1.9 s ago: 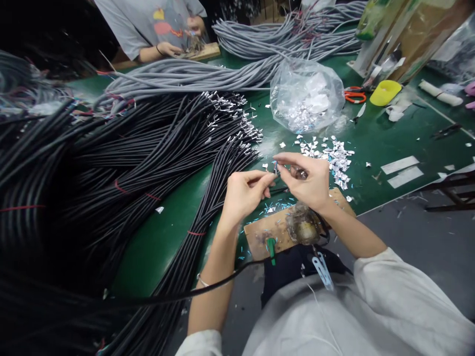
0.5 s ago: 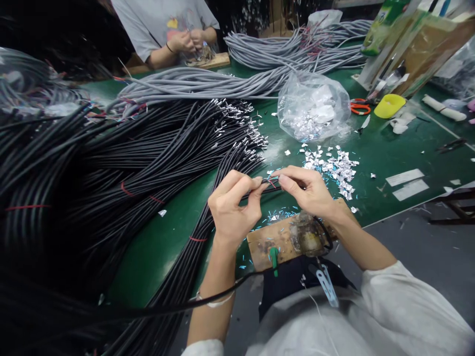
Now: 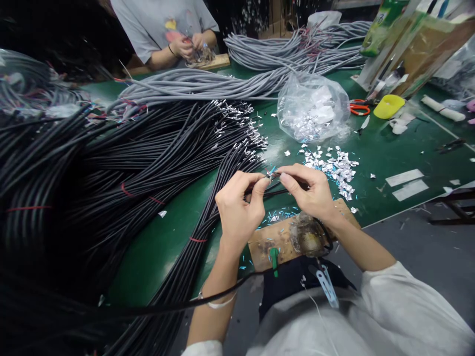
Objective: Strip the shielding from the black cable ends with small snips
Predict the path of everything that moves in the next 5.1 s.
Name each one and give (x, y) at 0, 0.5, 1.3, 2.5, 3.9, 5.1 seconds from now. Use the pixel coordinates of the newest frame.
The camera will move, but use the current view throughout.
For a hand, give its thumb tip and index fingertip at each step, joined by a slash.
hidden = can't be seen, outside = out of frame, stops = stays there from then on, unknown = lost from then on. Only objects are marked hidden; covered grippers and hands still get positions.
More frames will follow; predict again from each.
small black snips: (298, 181) (304, 175) (298, 171) (295, 185) (293, 202) (303, 182)
right hand: (280, 178)/(271, 174) (279, 180)/(281, 174) (277, 187)/(280, 181) (284, 181)/(278, 184) (280, 189)/(272, 183) (281, 180)/(279, 179)

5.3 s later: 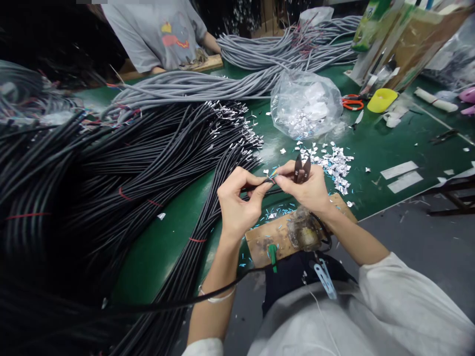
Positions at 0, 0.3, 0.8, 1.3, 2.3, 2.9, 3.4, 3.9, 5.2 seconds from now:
small black snips: (301, 170) (295, 182) (294, 164) (297, 170) (283, 176) (285, 178) (291, 178) (298, 173) (315, 156)
left hand: (270, 181)/(265, 188) (269, 183)/(266, 188) (268, 184)/(264, 189) (261, 180)/(264, 189) (253, 177)/(255, 182) (255, 179)/(256, 185) (255, 176)/(262, 188) (270, 181)/(269, 183) (261, 175)/(262, 193)
right hand: (274, 177)/(273, 179) (276, 182)/(273, 180) (273, 172)/(270, 178) (272, 176)/(272, 180) (271, 177)/(261, 171) (271, 177)/(261, 173) (275, 177)/(266, 173) (274, 178)/(280, 178) (300, 150)/(297, 159)

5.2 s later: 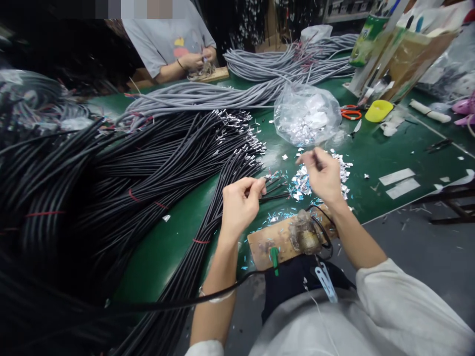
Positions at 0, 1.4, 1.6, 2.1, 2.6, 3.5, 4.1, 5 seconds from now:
small black snips: (316, 161) (303, 168) (302, 169) (301, 171) (300, 167) (295, 177) (295, 178) (294, 181)
black cable: hidden hidden hidden hidden hidden hidden (243, 177) (257, 180)
left hand: (266, 179)/(266, 195) (271, 185)/(270, 189) (272, 184)/(270, 189) (269, 182)/(267, 187) (270, 180)/(269, 188) (264, 178)/(265, 179) (250, 181)/(253, 176) (265, 178)/(266, 164)
right hand: (302, 155)/(299, 164) (281, 178)/(280, 176) (282, 177)/(280, 176) (277, 177)/(276, 174) (279, 178)/(273, 175) (285, 173)/(274, 164) (283, 197)/(278, 199) (282, 177)/(270, 163)

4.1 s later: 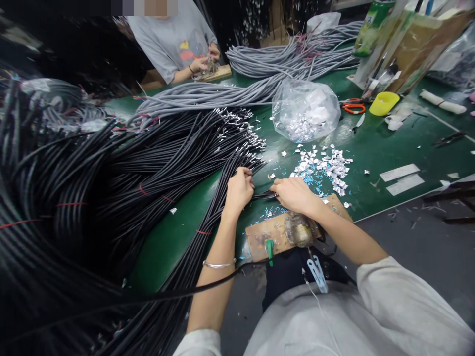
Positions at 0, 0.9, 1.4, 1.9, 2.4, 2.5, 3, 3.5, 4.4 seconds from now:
black cable: (242, 173) (251, 176) (247, 181) (246, 179) (248, 181) (248, 180) (250, 174) (247, 184) (253, 183)
left hand: (249, 177)/(252, 173) (259, 174)/(260, 161) (257, 170)/(264, 179) (257, 169)/(260, 186) (257, 171)/(265, 181) (259, 172)/(266, 180) (264, 175)/(261, 170) (255, 171)/(256, 192) (259, 174)/(263, 191)
right hand: (280, 193)/(275, 194) (275, 173)/(263, 160) (274, 178)/(261, 164) (275, 180)/(261, 164) (267, 175)/(261, 166) (268, 174)/(260, 168) (270, 174)/(263, 168) (268, 180)/(264, 166) (271, 172)/(265, 166)

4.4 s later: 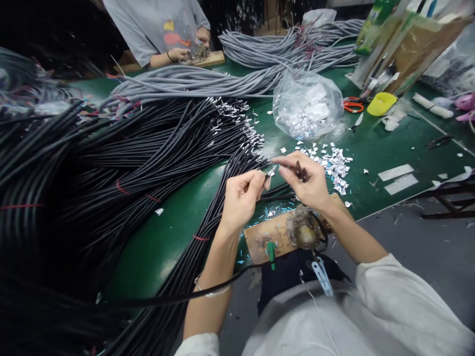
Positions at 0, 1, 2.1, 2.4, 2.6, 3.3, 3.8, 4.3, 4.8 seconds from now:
small black snips: (300, 172) (302, 167) (297, 160) (293, 179) (282, 166) (289, 176) (293, 175) (293, 177) (291, 162)
black cable: (256, 182) (257, 177) (256, 183) (253, 183) (245, 183) (247, 185) (250, 180) (250, 182) (258, 179)
left hand: (264, 172)/(266, 191) (272, 173)/(275, 169) (265, 177)/(267, 180) (260, 176)/(264, 177) (254, 175)/(257, 179) (257, 176)/(258, 180) (261, 178)/(260, 173) (260, 174)/(265, 191) (275, 178)/(272, 180)
right hand: (277, 170)/(269, 163) (285, 161)/(284, 167) (277, 165)/(277, 173) (273, 176)/(276, 182) (277, 170)/(267, 159) (275, 176)/(261, 174) (276, 173)/(266, 169) (278, 175)/(269, 170) (277, 173)/(275, 179)

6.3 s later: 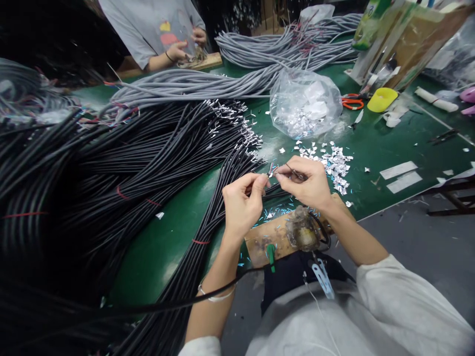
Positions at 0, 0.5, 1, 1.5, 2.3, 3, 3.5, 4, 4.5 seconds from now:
small black snips: (296, 175) (299, 170) (290, 162) (293, 179) (291, 178) (294, 164) (293, 161) (289, 176) (315, 157)
right hand: (277, 176)/(275, 180) (278, 175)/(275, 176) (277, 169)/(270, 167) (275, 177)/(263, 173) (275, 176)/(266, 171) (276, 176)/(276, 177) (272, 174)/(279, 175) (273, 178)/(275, 182) (302, 150)/(298, 155)

